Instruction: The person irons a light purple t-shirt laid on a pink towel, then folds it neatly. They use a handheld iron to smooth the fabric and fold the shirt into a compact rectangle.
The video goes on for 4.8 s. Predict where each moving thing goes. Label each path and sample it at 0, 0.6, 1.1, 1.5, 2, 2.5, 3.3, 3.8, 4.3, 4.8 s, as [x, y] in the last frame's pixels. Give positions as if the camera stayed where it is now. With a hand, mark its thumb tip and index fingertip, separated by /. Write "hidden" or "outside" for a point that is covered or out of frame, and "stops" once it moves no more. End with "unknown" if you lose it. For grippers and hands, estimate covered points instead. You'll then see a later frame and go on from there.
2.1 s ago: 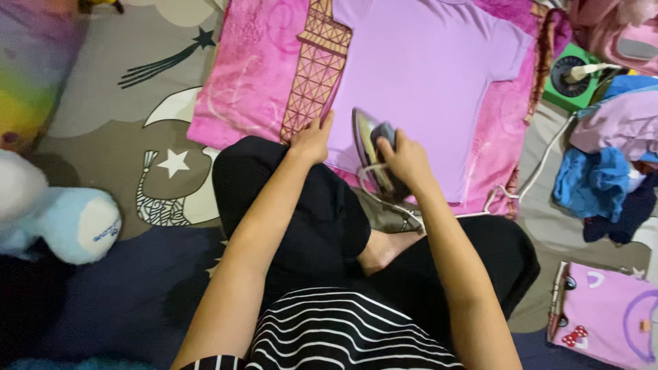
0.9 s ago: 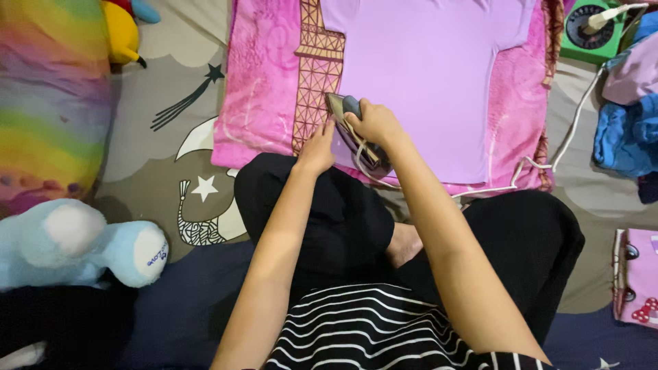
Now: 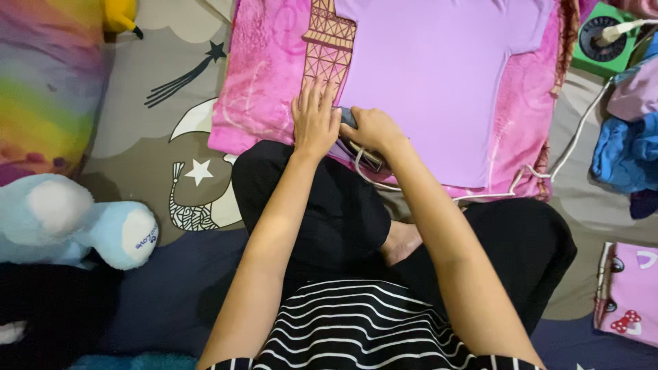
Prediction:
corded clothes iron: [360, 136] [378, 156] [357, 150] [396, 161] [352, 145] [398, 158] [375, 160] [351, 141] [401, 105] [393, 161]
left hand: [339, 110]/[331, 80] [327, 106]/[316, 75] [326, 110]/[319, 79] [330, 106]/[322, 76] [330, 107]/[320, 80] [327, 105]/[319, 75] [322, 106]/[313, 79] [323, 110]/[315, 80] [325, 114]/[319, 84] [324, 115]/[320, 87]
right hand: [338, 126]/[356, 120] [366, 162]/[379, 149] [338, 154]/[353, 140] [382, 164]/[398, 152] [334, 156]/[349, 144] [392, 149]/[409, 147] [363, 161]/[381, 151] [333, 137]/[352, 130] [390, 98]/[404, 95] [382, 167]/[394, 154]

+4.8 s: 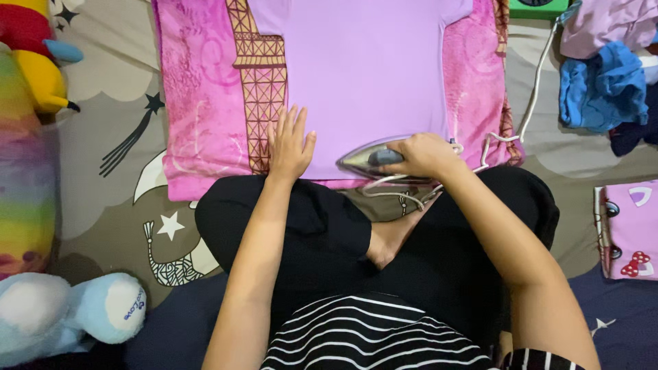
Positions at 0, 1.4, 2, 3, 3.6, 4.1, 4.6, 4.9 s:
corded clothes iron: [393, 161] [448, 159] [492, 131] [620, 26] [592, 33] [574, 71] stops
white power cord: [493, 138] [493, 138] [493, 138] [493, 138] [493, 138] [489, 146] [594, 142] [603, 148]
left hand: [313, 133]/[303, 108] [381, 145]/[374, 116] [394, 147]/[387, 115] [418, 120]/[413, 95] [429, 123]/[422, 117] [432, 126]/[422, 129] [493, 148]/[480, 148] [478, 146]/[470, 140]
right hand: [382, 171]/[392, 154] [435, 146]/[440, 133] [478, 107]/[489, 98] [549, 47]/[575, 20] [526, 69]/[540, 49] [517, 135]/[528, 131] outside [638, 109]/outside

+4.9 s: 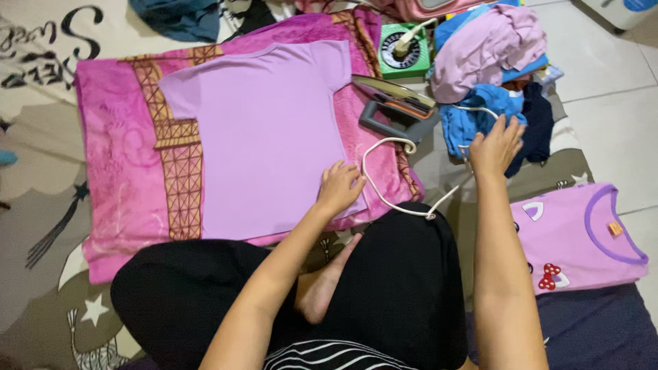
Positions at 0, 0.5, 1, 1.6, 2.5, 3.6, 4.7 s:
light purple t-shirt: [272, 140] [272, 140] [272, 140] [300, 138] [312, 147] [295, 146] [261, 137]
white power cord: [465, 166] [478, 163] stops
left hand: [365, 180]/[361, 177] [295, 179]/[287, 168] [247, 198]/[229, 185] [266, 187]/[260, 181] [277, 165]/[262, 151] [164, 145]/[172, 139] [32, 109]/[50, 110]
right hand: [479, 135]/[502, 117] [387, 147]/[398, 118] [330, 178]/[330, 150] [286, 174]/[285, 165] [332, 204]/[313, 198] [386, 125]/[372, 112] [381, 24]/[377, 21]

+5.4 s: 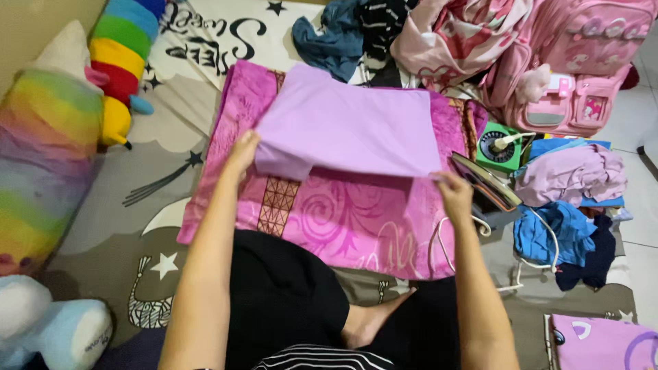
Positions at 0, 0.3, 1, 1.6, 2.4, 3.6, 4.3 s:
light purple t-shirt: [350, 125] [342, 148] [345, 162] [345, 151] [340, 148] [336, 154] [336, 154]
left hand: [256, 135]/[262, 135] [265, 184]/[253, 182] [257, 213]/[263, 210] [256, 161]/[256, 156] [266, 164]/[263, 157] [321, 206]/[325, 180] [289, 168]/[279, 147]
right hand: [437, 180]/[433, 174] [409, 213]/[407, 206] [421, 227]/[416, 217] [408, 174]/[410, 169] [381, 177]/[388, 161] [367, 193]/[367, 175] [320, 176]/[322, 163]

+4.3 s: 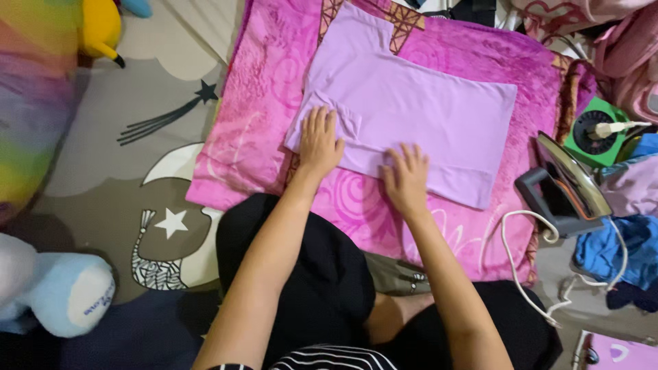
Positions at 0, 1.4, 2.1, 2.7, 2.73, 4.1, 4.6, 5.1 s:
corded clothes iron: [563, 189] [563, 189] [553, 185] [559, 176] [549, 174] [461, 203] [441, 188] [418, 185]
left hand: [342, 140]/[332, 109] [386, 185]/[391, 153] [404, 213]/[415, 185] [402, 215]/[414, 186] [402, 215]/[413, 185] [365, 209]/[370, 168] [357, 194]/[352, 148] [355, 192]/[345, 141]
right hand: [387, 168]/[392, 149] [434, 196]/[449, 170] [531, 204]/[541, 192] [560, 211]/[581, 190] [555, 212]/[573, 188] [454, 212]/[475, 204] [429, 190]/[452, 182] [400, 181]/[425, 174]

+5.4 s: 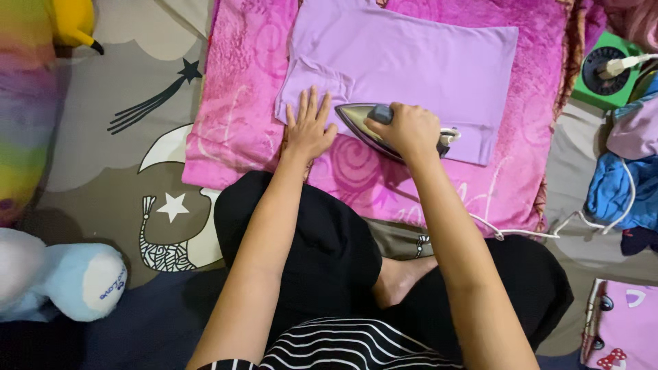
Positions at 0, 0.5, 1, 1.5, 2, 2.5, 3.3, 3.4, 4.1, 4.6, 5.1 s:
corded clothes iron: [391, 131] [428, 136] [485, 151] [410, 138] [490, 154] [432, 149] [358, 139] [358, 141] [349, 125] [364, 146] [352, 109]
left hand: [334, 127]/[326, 91] [331, 132]/[320, 96] [334, 133]/[324, 99] [329, 129]/[321, 98] [327, 131]/[319, 100] [301, 123]/[299, 102] [302, 123]/[297, 112] [301, 124]/[297, 112] [310, 128]/[303, 116] [308, 120]/[308, 94] [333, 133]/[318, 102]
right hand: [364, 124]/[392, 116] [399, 134]/[425, 128] [450, 149]/[472, 140] [371, 139]/[392, 125] [459, 147]/[485, 140] [407, 148]/[431, 134] [338, 141]/[362, 125] [340, 145]/[365, 131] [347, 114]/[362, 103] [364, 137]/[379, 129] [349, 96]/[367, 91]

